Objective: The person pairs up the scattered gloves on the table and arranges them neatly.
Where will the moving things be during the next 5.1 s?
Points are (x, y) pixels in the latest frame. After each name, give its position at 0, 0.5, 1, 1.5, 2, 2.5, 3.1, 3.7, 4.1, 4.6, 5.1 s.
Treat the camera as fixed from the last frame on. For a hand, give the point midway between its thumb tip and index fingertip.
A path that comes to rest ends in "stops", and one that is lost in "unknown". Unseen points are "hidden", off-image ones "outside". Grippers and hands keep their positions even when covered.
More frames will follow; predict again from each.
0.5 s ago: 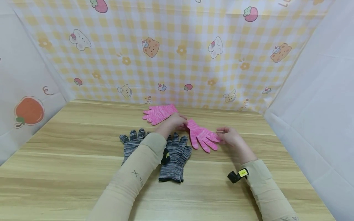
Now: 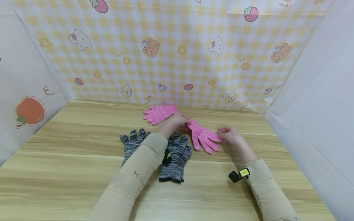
pink knit glove: (202, 134) (204, 134) (205, 131) (206, 128) (207, 126) (208, 122) (206, 120) (204, 122) (205, 126) (205, 131) (207, 136)
left hand: (189, 122) (193, 123) (195, 122) (197, 120) (197, 119) (195, 116) (194, 115) (192, 120) (194, 122) (194, 123) (197, 129)

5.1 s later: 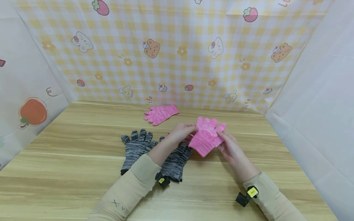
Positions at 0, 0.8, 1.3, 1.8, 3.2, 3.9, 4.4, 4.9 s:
pink knit glove: (207, 136) (211, 144) (212, 147) (212, 150) (211, 153) stops
left hand: (197, 129) (201, 140) (203, 147) (202, 149) (201, 149) (207, 154) (206, 164) (205, 168)
right hand: (215, 130) (216, 133) (216, 136) (215, 138) (214, 142) (211, 148) (212, 151) (212, 153)

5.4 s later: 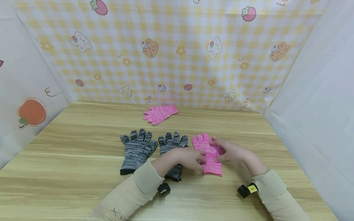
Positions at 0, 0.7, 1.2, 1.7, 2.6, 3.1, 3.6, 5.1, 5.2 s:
pink knit glove: (210, 153) (202, 151) stops
left hand: (205, 167) (205, 160) (196, 146) (173, 127) (147, 111) (142, 107) (139, 105) (139, 110) (141, 111)
right hand: (211, 152) (210, 150) (208, 141) (201, 128) (189, 112) (184, 106) (181, 104) (177, 106) (176, 106)

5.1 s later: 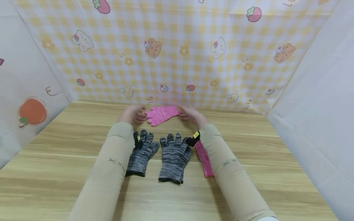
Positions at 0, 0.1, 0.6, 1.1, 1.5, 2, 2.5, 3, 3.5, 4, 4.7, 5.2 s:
pink knit glove: (163, 115) (163, 115) (162, 116) (163, 116) (164, 117) (165, 116) (167, 113) (168, 113) (175, 109) (179, 107) (184, 109) (182, 113)
left hand: (141, 111) (143, 111) (146, 112) (148, 112) (151, 113) (148, 113) (150, 110) (153, 110) (158, 110) (161, 113) (168, 112) (171, 113)
right hand: (179, 106) (179, 106) (180, 107) (178, 110) (176, 114) (177, 114) (178, 112) (179, 111) (184, 106) (186, 103) (191, 106) (190, 115)

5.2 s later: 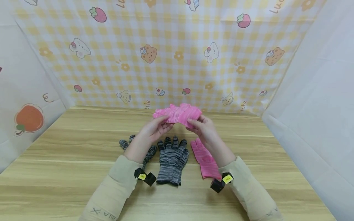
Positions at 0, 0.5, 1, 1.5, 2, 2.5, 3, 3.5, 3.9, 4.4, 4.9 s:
pink knit glove: (178, 115) (179, 120) (182, 127) (189, 135) (196, 141) (203, 147) (208, 150) (209, 152) (210, 154) stops
left hand: (167, 115) (167, 116) (173, 121) (179, 130) (187, 136) (193, 141) (199, 143) (198, 141) (197, 144) (195, 145) (203, 158)
right hand: (186, 117) (190, 125) (192, 129) (197, 133) (204, 138) (207, 145) (213, 145) (215, 146) (214, 148) (214, 150) (218, 150)

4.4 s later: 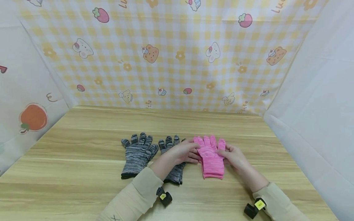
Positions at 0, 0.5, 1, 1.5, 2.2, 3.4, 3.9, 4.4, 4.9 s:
left hand: (196, 144) (204, 157) (204, 160) (205, 163) (203, 167) (209, 182) (208, 180) (207, 184) (204, 188)

